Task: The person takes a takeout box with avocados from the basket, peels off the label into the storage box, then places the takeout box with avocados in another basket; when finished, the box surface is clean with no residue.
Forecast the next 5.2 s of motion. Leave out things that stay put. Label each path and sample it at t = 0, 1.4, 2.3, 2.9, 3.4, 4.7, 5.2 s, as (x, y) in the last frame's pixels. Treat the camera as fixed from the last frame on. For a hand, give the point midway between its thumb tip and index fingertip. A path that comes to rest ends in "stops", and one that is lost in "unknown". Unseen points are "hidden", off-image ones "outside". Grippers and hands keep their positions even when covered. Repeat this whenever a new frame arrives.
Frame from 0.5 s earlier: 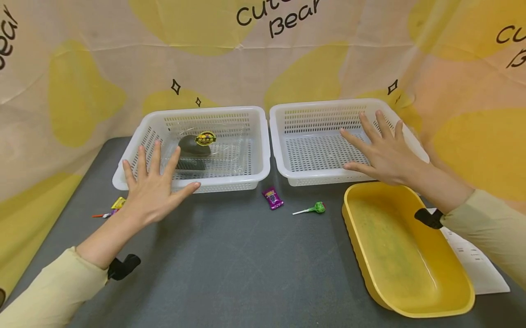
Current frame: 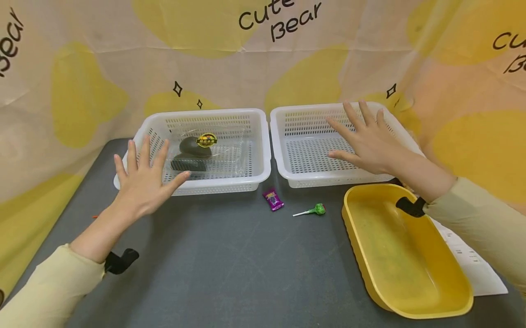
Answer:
clear takeout box with avocados: (209, 153) (209, 153) (209, 153) (209, 153) (204, 155) (193, 134) (204, 151)
round yellow and black label: (207, 140) (207, 140) (207, 140) (207, 140) (203, 142) (193, 121) (202, 139)
right hand: (325, 135) (222, 112) (225, 126) (227, 135) (226, 136) (226, 112) (246, 124)

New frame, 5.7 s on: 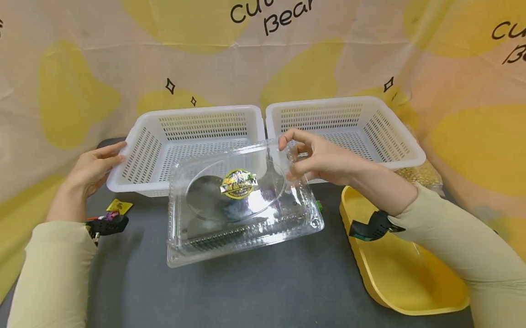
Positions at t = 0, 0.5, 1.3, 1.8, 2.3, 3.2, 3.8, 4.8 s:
clear takeout box with avocados: (240, 200) (269, 244) (279, 250) stops
round yellow and black label: (238, 184) (260, 231) (278, 238) stops
left hand: (124, 148) (125, 148) (125, 148) (111, 138) (157, 123) (260, 223) (256, 236) unknown
right hand: (283, 163) (298, 204) (314, 222) (317, 223) (321, 222) (298, 208) (280, 222) (275, 231)

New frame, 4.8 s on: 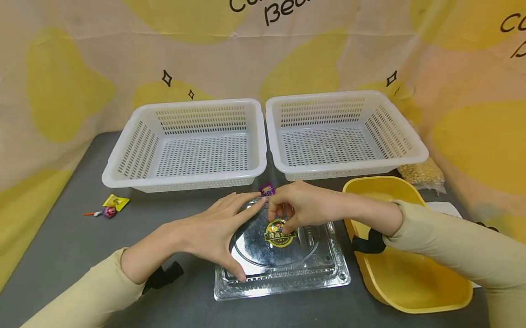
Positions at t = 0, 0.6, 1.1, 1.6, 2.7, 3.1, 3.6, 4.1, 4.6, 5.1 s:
round yellow and black label: (279, 233) (280, 234) (280, 234) (280, 234) (335, 210) (364, 214) (375, 220) stops
right hand: (275, 229) (271, 226) (273, 223) (274, 222) (329, 201) (356, 207) (368, 216) (364, 217) (372, 217) (381, 219)

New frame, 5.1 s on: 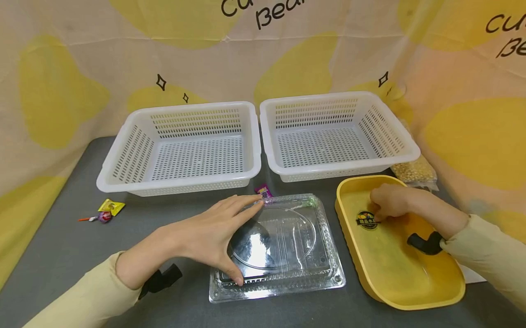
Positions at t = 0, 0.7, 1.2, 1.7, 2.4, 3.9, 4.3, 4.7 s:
clear takeout box with avocados: (275, 245) (275, 245) (275, 245) (275, 245) (275, 245) (289, 234) (315, 185) (323, 137)
left hand: (253, 239) (234, 219) (233, 219) (233, 218) (231, 217) (237, 201) (245, 163) (257, 126)
right hand: (376, 217) (368, 196) (372, 141) (387, 117) (389, 125) stops

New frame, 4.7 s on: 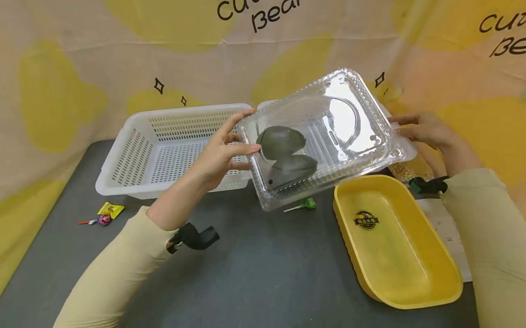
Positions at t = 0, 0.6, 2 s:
clear takeout box with avocados: (319, 138) (323, 104) (327, 142)
left hand: (254, 129) (273, 102) (292, 120)

